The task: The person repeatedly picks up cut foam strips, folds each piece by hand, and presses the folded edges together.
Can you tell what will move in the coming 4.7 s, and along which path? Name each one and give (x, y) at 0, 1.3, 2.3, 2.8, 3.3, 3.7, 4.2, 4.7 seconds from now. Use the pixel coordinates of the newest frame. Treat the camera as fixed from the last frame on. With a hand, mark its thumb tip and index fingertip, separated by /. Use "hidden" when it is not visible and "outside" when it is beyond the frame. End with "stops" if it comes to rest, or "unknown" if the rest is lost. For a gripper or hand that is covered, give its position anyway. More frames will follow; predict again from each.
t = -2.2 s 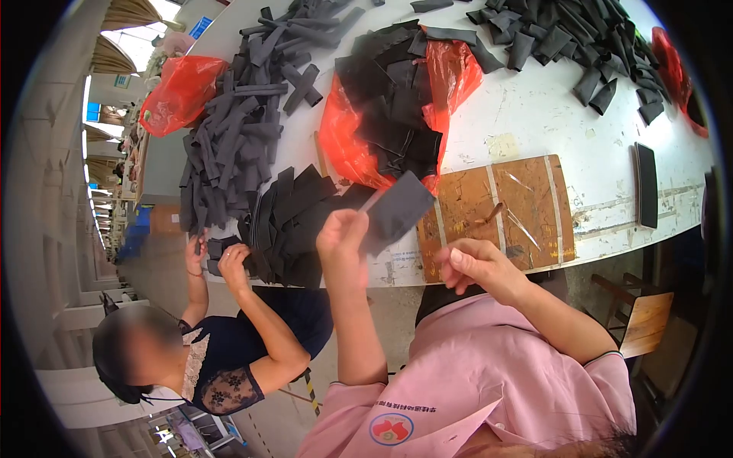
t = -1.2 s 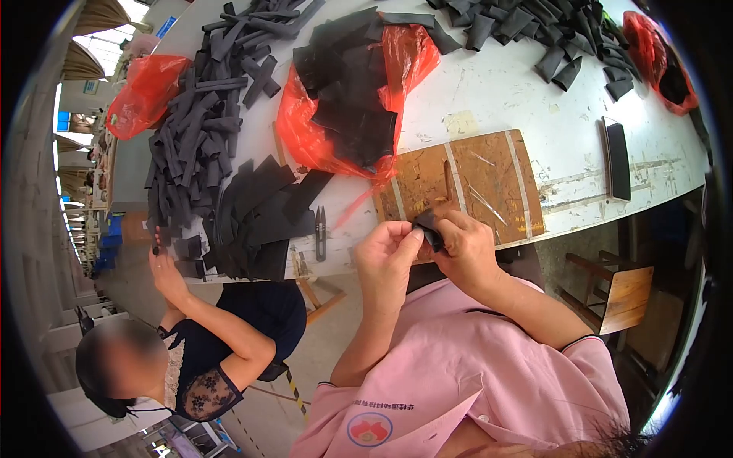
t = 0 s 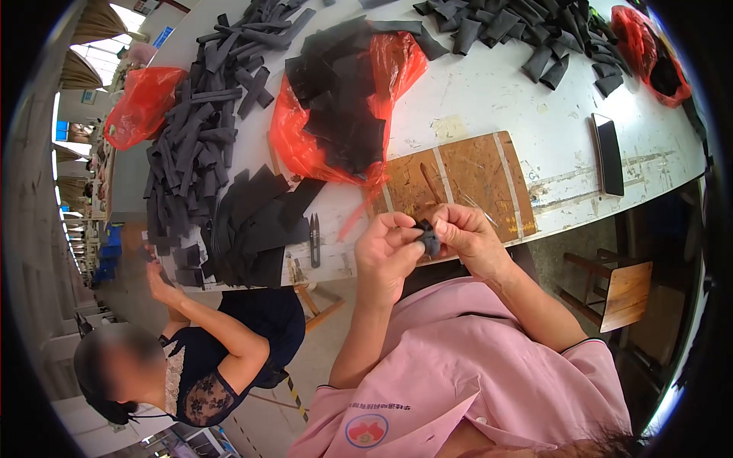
dark gray foam strip: (427, 237) (421, 186) (430, 179) (442, 187) (409, 180) (420, 186) (429, 190) (465, 32)
left hand: (420, 249)/(411, 221) (407, 185)/(409, 171) (453, 188)/(447, 172) (453, 186)/(455, 174) (350, 180)/(362, 165) (410, 176)/(409, 162) (411, 177)/(410, 163) (332, 126)/(320, 143)
right hand: (437, 224)/(437, 235) (426, 163)/(434, 187) (433, 200)/(445, 193) (443, 199)/(445, 192) (432, 207)/(451, 183) (428, 207)/(453, 191) (418, 206)/(445, 191) (502, 66)/(485, 90)

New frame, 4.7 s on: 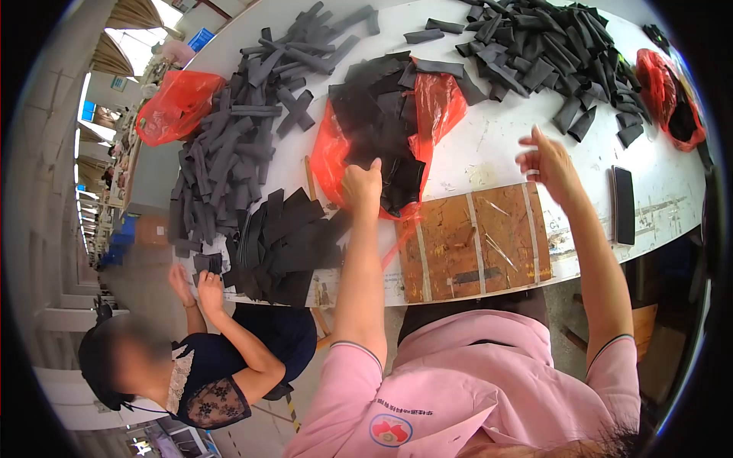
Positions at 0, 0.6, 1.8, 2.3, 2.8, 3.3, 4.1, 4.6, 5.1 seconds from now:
dark gray foam strip: (366, 151) (433, 281) (442, 268) (450, 265) (477, 278) (467, 233) (460, 229) (452, 236) (479, 223)
left hand: (374, 161)/(360, 175) (430, 289)/(431, 265) (444, 279)/(436, 272) (447, 283)/(442, 264) (468, 282)/(464, 275) (439, 219)/(458, 197) (431, 220)/(447, 204) (444, 238)/(448, 228) (497, 233)/(496, 221)
right hand: (538, 125)/(520, 144) (450, 287)/(454, 280) (467, 274)/(465, 267) (467, 263)/(469, 279) (488, 271)/(492, 276) (477, 201)/(487, 231) (466, 210)/(472, 231) (471, 256)/(485, 222) (468, 242)/(473, 237)

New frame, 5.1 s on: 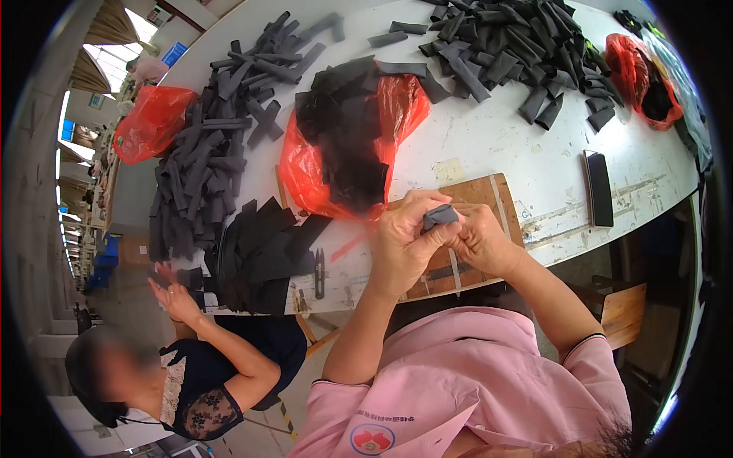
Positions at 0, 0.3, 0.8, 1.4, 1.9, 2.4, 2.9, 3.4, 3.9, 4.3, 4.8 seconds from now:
dark gray foam strip: (440, 216) (440, 219) (442, 223) (440, 225) (414, 228) (421, 229) (429, 230) hidden hidden hidden hidden
dark gray foam strip: hidden hidden hidden hidden hidden hidden hidden hidden (353, 153) (344, 193) (329, 182)
left hand: (458, 224)/(456, 212) (458, 228)/(452, 222) (446, 224)/(444, 209) (442, 225)/(439, 206) (385, 227)/(391, 208) (413, 222)/(409, 210) (415, 226)/(409, 212) (414, 400)/(409, 396) (348, 170)/(336, 170) (327, 192)/(317, 184) (329, 184)/(328, 188)
right hand: (432, 236)/(437, 231) (434, 237)/(439, 232) (434, 241)/(445, 229) (436, 238)/(453, 233) (431, 249)/(452, 233) (429, 244)/(448, 232) (428, 246)/(452, 239) (482, 148)/(473, 161) (504, 233)/(498, 250) (415, 294)/(423, 291) (385, 291)/(396, 289)

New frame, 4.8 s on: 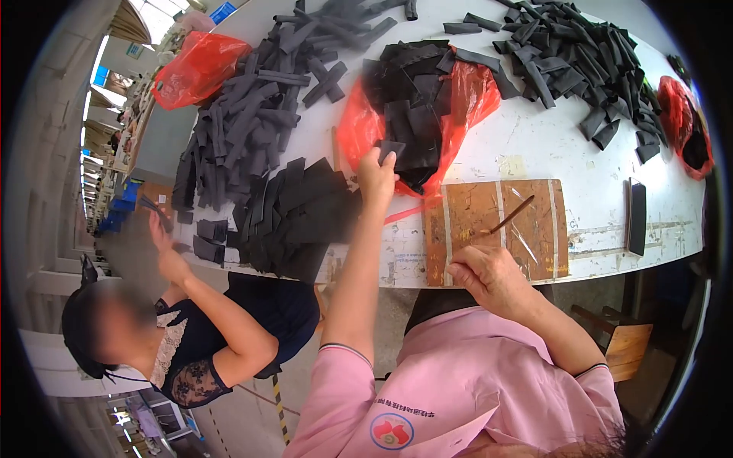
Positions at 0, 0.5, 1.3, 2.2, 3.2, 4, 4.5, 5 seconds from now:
dark gray foam strip: (394, 151) (433, 247) (457, 287) (482, 248) (502, 256) (522, 203) (510, 227) (522, 212)
left hand: (395, 153)/(392, 157) (432, 254)/(431, 241) (448, 290)/(445, 288) (464, 272)/(454, 252) (492, 261)/(490, 251) (502, 185)/(519, 168) (501, 220)/(516, 196) (511, 207)/(521, 198)
right hand: (452, 270)/(461, 270) (439, 250)/(446, 230) (466, 266)/(470, 251) (474, 281)/(475, 285) (506, 262)/(513, 264) (541, 180)/(538, 206) (529, 205)/(532, 219) (526, 233)/(531, 206)

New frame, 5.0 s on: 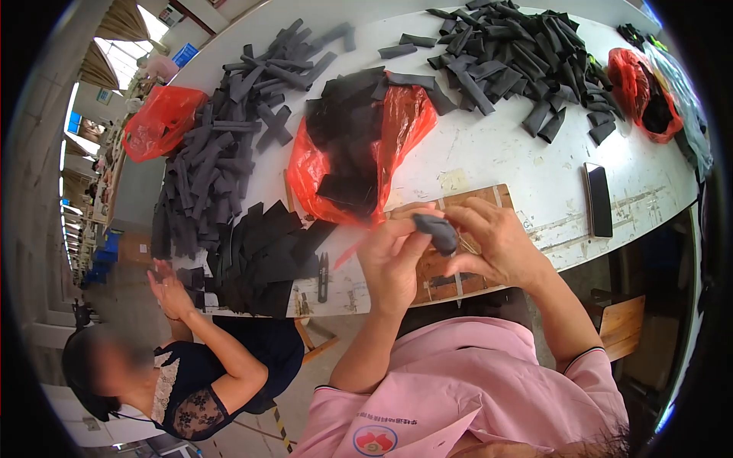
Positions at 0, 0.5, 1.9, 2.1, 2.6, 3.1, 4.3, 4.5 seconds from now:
dark gray foam strip: (436, 232) (455, 227) hidden hidden hidden hidden hidden hidden
dark gray foam strip: hidden hidden (327, 181) (331, 180) (328, 184) (379, 283) (426, 265) (431, 265)
left hand: (422, 231)/(430, 220) (468, 234)/(460, 224) (325, 184)/(323, 198) (322, 188)/(322, 204) (311, 186)/(308, 174) (332, 255)/(351, 239) (418, 275)/(413, 263) (424, 279)/(415, 262)
right hand: (443, 252)/(451, 224) (447, 244)/(445, 240) (489, 228)/(482, 251) (424, 298)/(432, 298) (383, 274)/(386, 264) (389, 275)/(390, 270) (436, 283)/(436, 283) (439, 274)/(441, 281)

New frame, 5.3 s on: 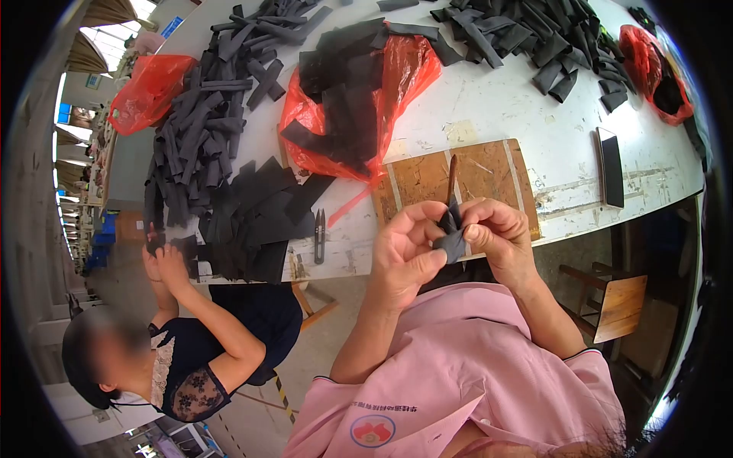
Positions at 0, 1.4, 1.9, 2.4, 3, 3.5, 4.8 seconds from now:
dark gray foam strip: (451, 235) (455, 164) (460, 179) (439, 181) (462, 170) (449, 165) (453, 175)
left hand: (445, 246)/(435, 203) (418, 154)/(416, 128) (437, 178)/(443, 158) (411, 157)/(404, 129) (448, 135)/(439, 117) (427, 151)/(429, 146) (455, 175)/(454, 165)
right hand: (464, 229)/(466, 229) (451, 153)/(454, 168) (466, 160)/(465, 174) (466, 143)/(460, 159) (458, 137)/(466, 152) (449, 159)/(457, 171) (457, 192)/(475, 183)

